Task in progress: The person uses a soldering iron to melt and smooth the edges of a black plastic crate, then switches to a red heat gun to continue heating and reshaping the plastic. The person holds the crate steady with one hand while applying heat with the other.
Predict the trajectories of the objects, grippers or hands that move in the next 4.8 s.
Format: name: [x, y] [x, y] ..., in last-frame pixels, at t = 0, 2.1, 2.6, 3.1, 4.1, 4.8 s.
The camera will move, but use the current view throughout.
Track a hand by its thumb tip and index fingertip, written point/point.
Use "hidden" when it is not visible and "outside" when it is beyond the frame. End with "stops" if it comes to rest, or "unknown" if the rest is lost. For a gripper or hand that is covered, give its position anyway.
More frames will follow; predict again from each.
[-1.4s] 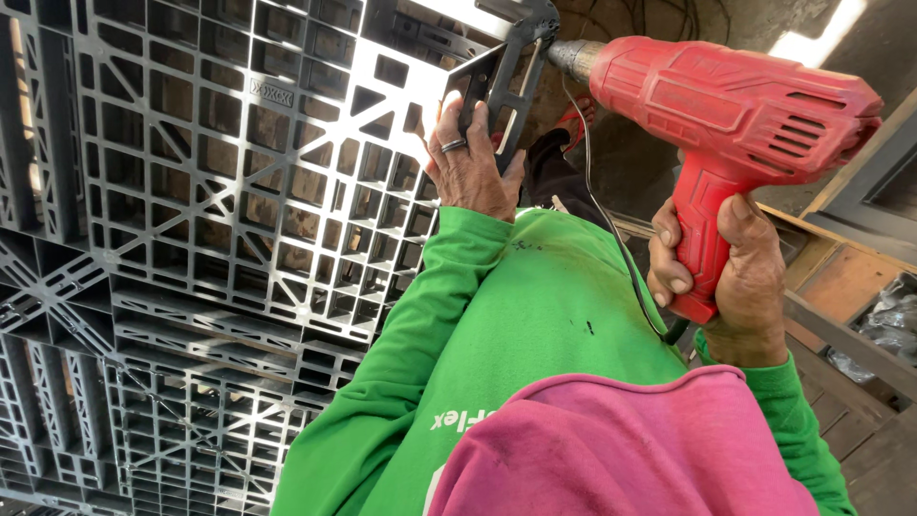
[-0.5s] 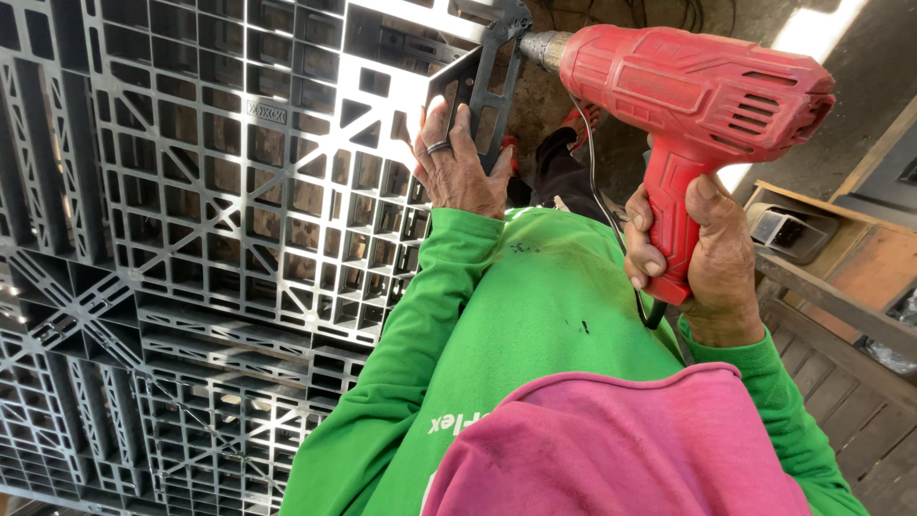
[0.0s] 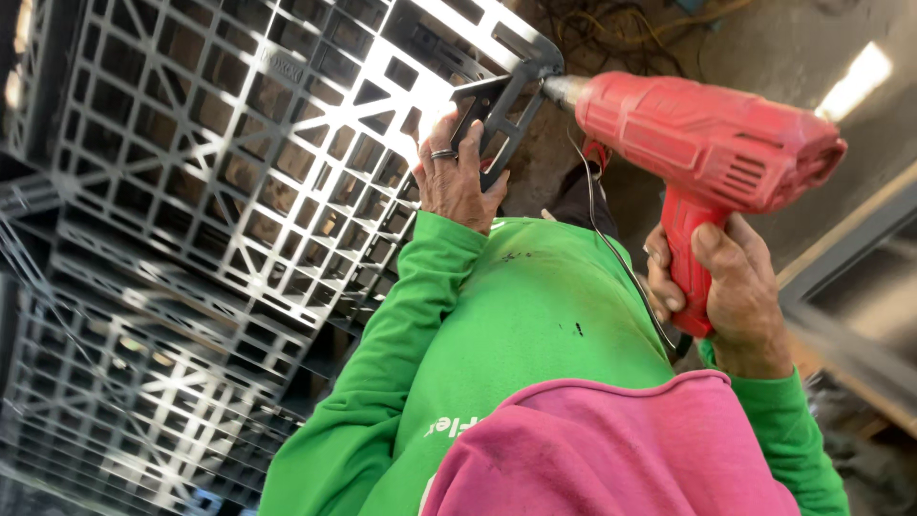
red heat gun: [702, 151] [615, 130] [605, 135] [611, 131] [590, 152] [536, 231]
right hand: [710, 229]/[669, 216] [657, 189]/[629, 149] [647, 194]/[617, 152] [650, 190]/[621, 149] [616, 234]/[616, 213] [591, 301]/[559, 231]

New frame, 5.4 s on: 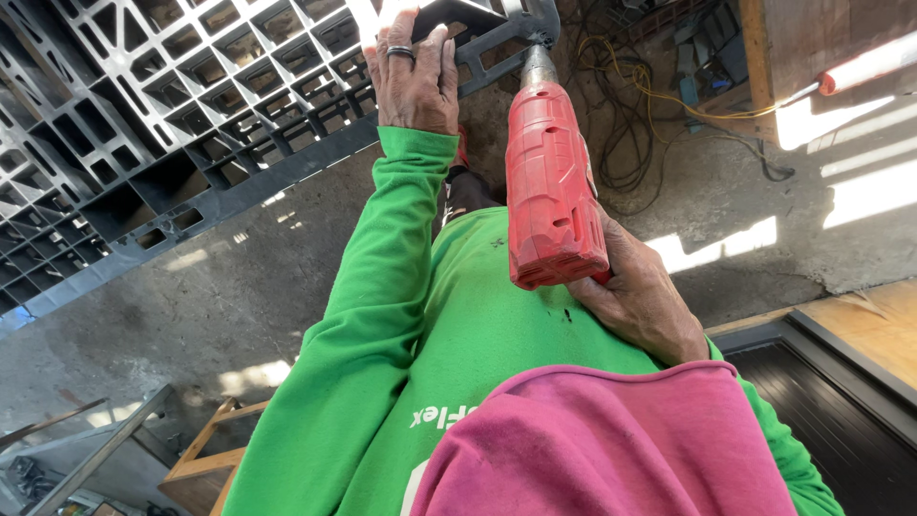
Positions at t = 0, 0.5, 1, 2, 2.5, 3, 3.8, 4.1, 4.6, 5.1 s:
red heat gun: [552, 181] [567, 180] [569, 178] [673, 129] [679, 114] [666, 127] [671, 171] [656, 167] stops
left hand: [450, 46]/[441, 29] [450, 47]/[440, 32] [449, 47]/[439, 33] [449, 50]/[437, 36] [455, 55]/[443, 39] [450, 50]/[438, 36] [489, 32]/[477, 12] [494, 34]/[480, 18] stops
right hand: [567, 273]/[576, 194] [583, 271]/[583, 207] [591, 275]/[588, 212] [664, 216]/[650, 206] [675, 202]/[658, 196] [660, 211]/[645, 193] [687, 227]/[637, 196] [668, 221]/[625, 193] [660, 224]/[618, 195] [657, 224]/[615, 198]

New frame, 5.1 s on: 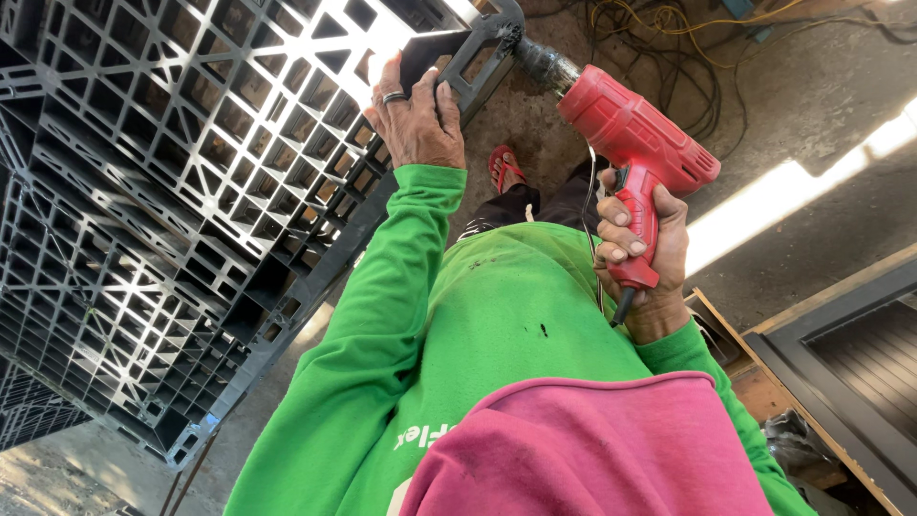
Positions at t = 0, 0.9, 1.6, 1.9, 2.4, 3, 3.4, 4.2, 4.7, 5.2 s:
red heat gun: [633, 138] [627, 146] [655, 126] [636, 107] [554, 122] [549, 128] [521, 125] [467, 124] [482, 110] [552, 168]
left hand: [443, 88]/[431, 75] [443, 85]/[429, 74] [517, 200]/[513, 181] [569, 239]/[566, 174] [549, 264]/[538, 166] [533, 270]/[529, 178] [533, 271]/[515, 170] [450, 170]/[371, 136] [448, 201]/[373, 167] [351, 229]/[301, 218]
right hand: [663, 184]/[607, 177] [659, 188]/[605, 181] [683, 176]/[626, 167] [659, 177]/[614, 148] [572, 200]/[559, 183] [567, 212]/[560, 195] [551, 213]/[536, 178] [505, 206]/[488, 154] [534, 191]/[509, 150] [616, 250]/[602, 224]

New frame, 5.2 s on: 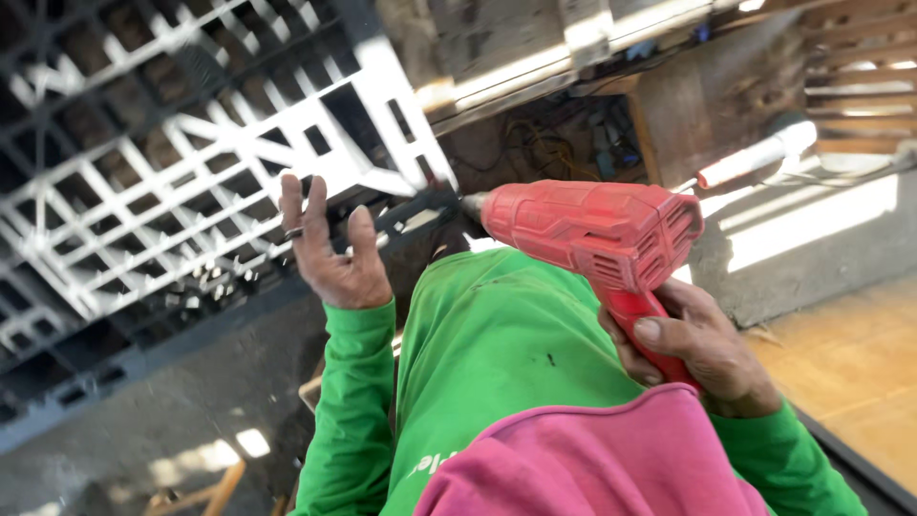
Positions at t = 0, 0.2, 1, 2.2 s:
red heat gun: [595, 241] [719, 197] [842, 178] outside
left hand: [368, 211]/[325, 176] [470, 156]/[455, 107] [771, 230]/[773, 191] [816, 198]/[815, 164]
right hand: [648, 319]/[609, 298] [737, 283]/[679, 267] [788, 203]/[825, 197] [889, 147]/[907, 136]

